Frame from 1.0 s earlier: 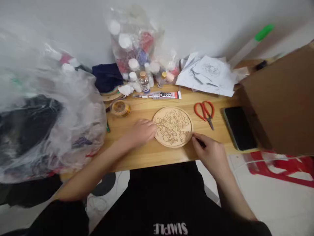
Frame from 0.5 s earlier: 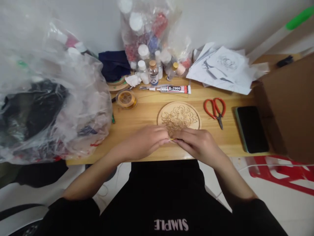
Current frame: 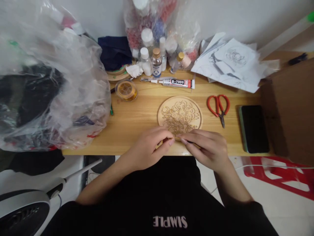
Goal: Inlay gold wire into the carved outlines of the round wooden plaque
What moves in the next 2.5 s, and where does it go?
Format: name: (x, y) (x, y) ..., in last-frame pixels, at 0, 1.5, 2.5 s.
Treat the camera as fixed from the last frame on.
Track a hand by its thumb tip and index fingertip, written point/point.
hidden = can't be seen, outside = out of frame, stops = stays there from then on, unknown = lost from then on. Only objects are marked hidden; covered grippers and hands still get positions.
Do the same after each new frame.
black tweezers: (190, 142) (225, 128) (150, 113)
large clear plastic bag of supplies: (53, 85) (53, 85) outside
left hand: (173, 140)/(174, 144) (162, 111)/(165, 112) (64, 110)/(74, 112)
right hand: (184, 141)/(179, 139) (213, 123)/(219, 128) (132, 113)/(134, 108)

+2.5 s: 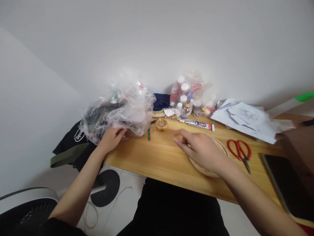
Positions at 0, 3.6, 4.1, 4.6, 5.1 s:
black tweezers: (185, 142) hidden hidden (132, 117) (131, 113)
large clear plastic bag of supplies: (120, 111) (103, 113) (104, 108) (111, 111) (107, 111)
right hand: (174, 139)/(173, 137) (123, 130)/(124, 124) (120, 124)/(122, 117) (127, 118)/(127, 108) (126, 114)/(127, 108)

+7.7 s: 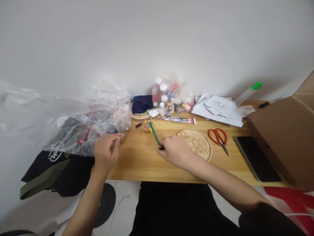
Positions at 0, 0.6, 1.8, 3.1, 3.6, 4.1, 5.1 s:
black tweezers: hidden hidden hidden hidden (205, 124) (201, 124) (227, 136)
green pencil: hidden (205, 121) hidden (206, 120) (200, 119) (197, 116) (203, 119)
left hand: (119, 139)/(121, 140) (145, 138)/(146, 138) (181, 127)/(181, 127) (180, 129)/(180, 125) (178, 129)/(180, 127) (177, 129)/(180, 129) (177, 128)/(179, 130)

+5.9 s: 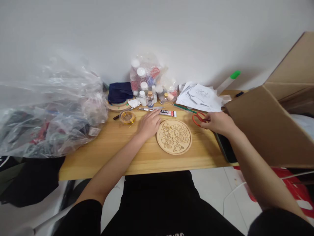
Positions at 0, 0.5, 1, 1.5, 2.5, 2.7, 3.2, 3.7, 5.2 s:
black tweezers: hidden hidden hidden hidden (202, 117) (200, 124) (204, 136) (193, 116) (190, 117)
red-handled scissors: (200, 119) (201, 127) (202, 129) (200, 122) (201, 114) (203, 116) stops
left hand: (159, 119)/(161, 121) (159, 119)/(161, 121) (160, 119)/(161, 122) (160, 119)/(161, 121) (160, 119)/(161, 121) (160, 119)/(161, 121) (160, 118)/(161, 120) (172, 120)/(172, 122) (167, 115)/(167, 117)
right hand: (199, 123)/(205, 124) (207, 129)/(202, 130) (203, 129)/(203, 128) (202, 123)/(202, 122) (202, 117)/(202, 117) (199, 123)/(198, 123) (201, 124)/(197, 136) (185, 113)/(186, 119) (184, 114)/(185, 117)

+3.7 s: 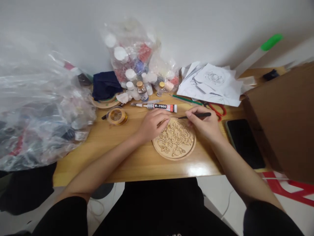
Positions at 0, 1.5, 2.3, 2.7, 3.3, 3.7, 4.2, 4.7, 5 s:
black tweezers: (196, 115) (193, 114) (192, 116) (184, 121) (192, 113) (182, 119) (179, 120) stops
left hand: (169, 120)/(170, 121) (163, 113)/(164, 115) (163, 113)/(163, 115) (163, 113)/(164, 115) (168, 135)/(167, 133) (167, 138)/(165, 138) stops
right hand: (185, 112)/(188, 118) (186, 110)/(187, 114) (184, 113)/(181, 115) (176, 122)/(173, 118) (176, 116)/(178, 112) (171, 122)/(170, 118) (170, 124)/(167, 119) stops

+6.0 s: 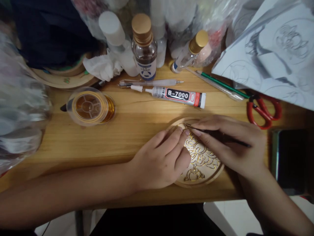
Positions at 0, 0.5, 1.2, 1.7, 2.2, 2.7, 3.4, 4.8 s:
black tweezers: (219, 135) (220, 134) (222, 131) (223, 129) (223, 129) (222, 130) (221, 130) (222, 135)

